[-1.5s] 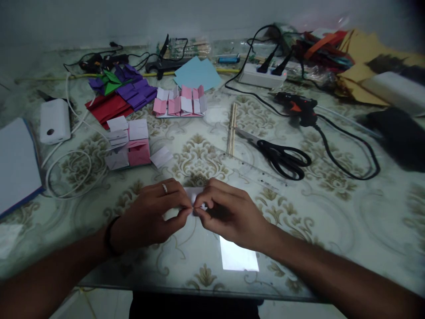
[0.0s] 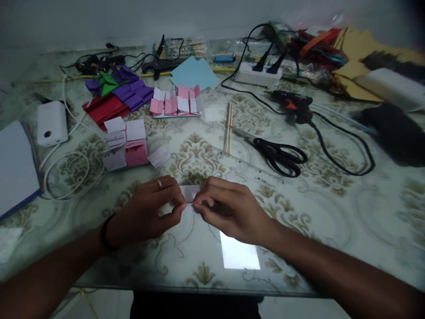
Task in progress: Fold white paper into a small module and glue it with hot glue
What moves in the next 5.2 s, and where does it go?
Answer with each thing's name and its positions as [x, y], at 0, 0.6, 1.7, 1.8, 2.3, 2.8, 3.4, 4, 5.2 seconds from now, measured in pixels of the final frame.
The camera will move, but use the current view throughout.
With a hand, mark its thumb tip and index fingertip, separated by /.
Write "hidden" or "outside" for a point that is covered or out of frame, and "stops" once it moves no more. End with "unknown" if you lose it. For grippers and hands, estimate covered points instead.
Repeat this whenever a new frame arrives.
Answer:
small folded white paper: [189, 196] [190, 219] [198, 203] [198, 204] [194, 202] [191, 201] [195, 213] [196, 209] [180, 182]
black-handled scissors: [267, 149] [267, 149] [267, 149] [267, 149] [267, 149] [267, 149] [267, 149] [267, 149] [282, 149]
left hand: [180, 202]/[182, 210] [182, 213]/[182, 219] [186, 206]/[193, 197] [184, 206]/[193, 197] [183, 204]/[189, 196] [186, 215]/[186, 205] [192, 217]/[193, 203] [191, 218]/[188, 204] [177, 187]/[173, 188]
right hand: [197, 206]/[197, 211] [193, 215]/[193, 219] [195, 196]/[200, 200] [195, 197]/[198, 199] [196, 206]/[193, 191] [195, 201]/[188, 187] [194, 201]/[191, 193] [189, 195]/[189, 186] [277, 162]/[279, 143]

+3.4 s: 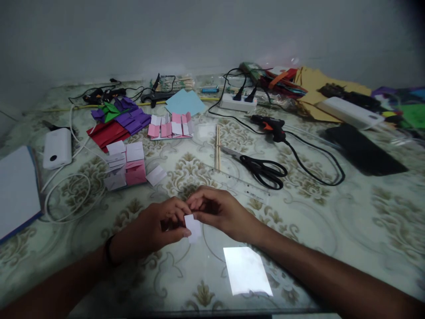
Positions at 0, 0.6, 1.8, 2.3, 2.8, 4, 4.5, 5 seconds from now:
small folded white paper: [192, 228] [192, 224] [177, 199] [168, 200] stops
black-handled scissors: [252, 165] [252, 165] [264, 166] [220, 205] [219, 222] [214, 223] stops
left hand: [189, 232]/[189, 219] [188, 233]/[185, 219] [174, 203]/[170, 205] [165, 199]/[160, 203] [166, 197]/[157, 196] [169, 194]/[162, 198] stops
right hand: [190, 216]/[187, 208] [186, 210]/[185, 202] [260, 177]/[261, 161] [234, 237]/[203, 211] [229, 247]/[207, 229] [217, 242]/[211, 236] [212, 242]/[213, 238] [209, 238]/[217, 239]

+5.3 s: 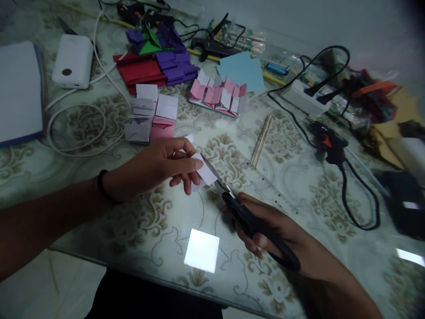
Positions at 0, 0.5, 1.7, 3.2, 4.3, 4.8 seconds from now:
small folded white paper: [204, 171] [204, 171] [205, 176] [206, 177] [214, 177] [213, 182]
black-handled scissors: [246, 216] [244, 215] [245, 219] [246, 217] [265, 221] [258, 220]
left hand: [203, 166]/[196, 169] [201, 163]/[192, 169] [203, 169]/[191, 174] [205, 169]/[192, 175] [206, 172]/[196, 176] [206, 173]/[199, 182]
right hand: [253, 239]/[245, 237] [248, 235]/[241, 234] [240, 239]/[238, 231] [245, 238]/[234, 228] [274, 253]/[244, 229] [262, 246]/[243, 232]

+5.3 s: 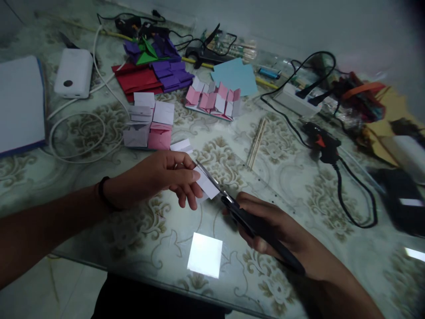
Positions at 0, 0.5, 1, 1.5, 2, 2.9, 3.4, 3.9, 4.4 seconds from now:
small folded white paper: [206, 183] [205, 185] [205, 184] [205, 185] [205, 181] [214, 171] [207, 170] [204, 189] [204, 200]
black-handled scissors: [246, 219] [244, 218] [242, 216] [242, 217] [275, 177] [303, 164] stops
left hand: [205, 177]/[194, 185] [206, 178]/[196, 187] [203, 177]/[195, 186] [204, 177]/[196, 185] [203, 176]/[192, 181] [200, 184]/[195, 185] [193, 170]/[198, 161] [196, 176]/[200, 180] [196, 184]/[197, 192]
right hand: [249, 242]/[239, 233] [245, 240]/[231, 229] [242, 238]/[231, 228] [240, 237]/[234, 230] [266, 192]/[260, 181] [213, 184]/[207, 193] [220, 172]/[219, 172] [208, 181]/[207, 182] [206, 190]/[206, 193]

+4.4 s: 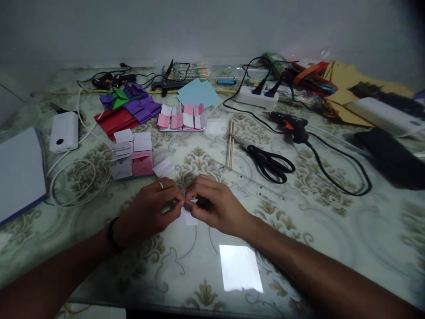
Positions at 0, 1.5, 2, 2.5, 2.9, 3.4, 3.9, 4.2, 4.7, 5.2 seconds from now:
small folded white paper: [189, 213] [180, 195] [185, 198] stops
left hand: [180, 199]/[181, 206] [174, 191]/[178, 188] [177, 199]/[182, 192] [177, 195]/[182, 193] [176, 195]/[183, 190] [176, 193]/[176, 195] [173, 196]/[178, 200] [176, 203]/[180, 206] [179, 199]/[183, 199] [179, 197]/[178, 200]
right hand: [188, 202]/[188, 206] [189, 197]/[185, 197] [190, 194]/[186, 190] [190, 193]/[189, 195] [190, 195]/[186, 192] [192, 193]/[191, 195] [195, 197]/[193, 201] [193, 203]/[192, 204] [189, 200]/[188, 201] [191, 196]/[188, 197]

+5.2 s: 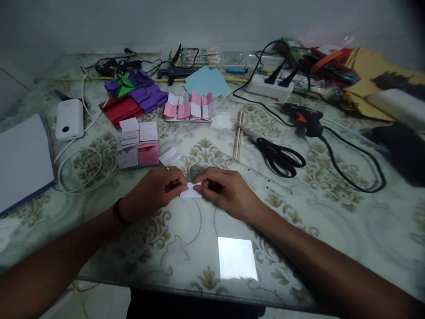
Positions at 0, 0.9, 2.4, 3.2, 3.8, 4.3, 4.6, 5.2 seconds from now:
small folded white paper: [191, 191] [192, 190] [192, 190] [191, 188] [190, 188] [191, 185] [193, 180] [193, 180]
left hand: [185, 187]/[183, 190] [186, 188]/[183, 189] [191, 185]/[191, 189] [183, 184]/[184, 190] [182, 183]/[178, 189] [184, 180]/[184, 186] [187, 183]/[187, 173] [188, 187]/[190, 175]
right hand: [197, 186]/[194, 187] [198, 187]/[192, 186] [200, 188]/[193, 186] [200, 185]/[200, 189] [197, 185]/[198, 185] [197, 185]/[195, 183] [200, 179]/[197, 174] [200, 180]/[199, 179]

